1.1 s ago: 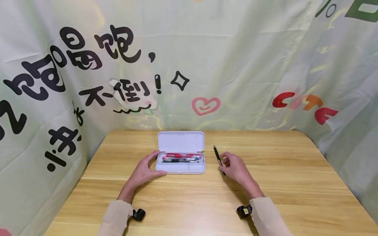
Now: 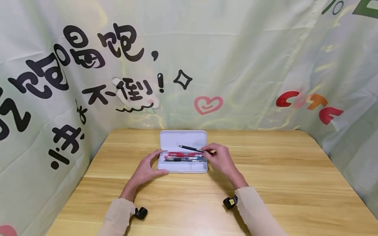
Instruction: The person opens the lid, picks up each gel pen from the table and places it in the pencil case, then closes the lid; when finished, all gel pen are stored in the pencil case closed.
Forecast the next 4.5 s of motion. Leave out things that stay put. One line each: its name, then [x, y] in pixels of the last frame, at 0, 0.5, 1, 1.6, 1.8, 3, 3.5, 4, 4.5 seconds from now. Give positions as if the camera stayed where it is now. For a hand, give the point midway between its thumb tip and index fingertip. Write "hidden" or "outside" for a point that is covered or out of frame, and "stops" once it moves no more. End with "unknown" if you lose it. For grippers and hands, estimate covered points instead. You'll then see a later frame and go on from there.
black gel pen: [195, 149] [183, 153] [180, 156] [180, 156] [180, 156] [180, 156] [180, 156] hidden hidden
right hand: [206, 153] [190, 155] [189, 155] [204, 153] [209, 153] [210, 153] [210, 156] stops

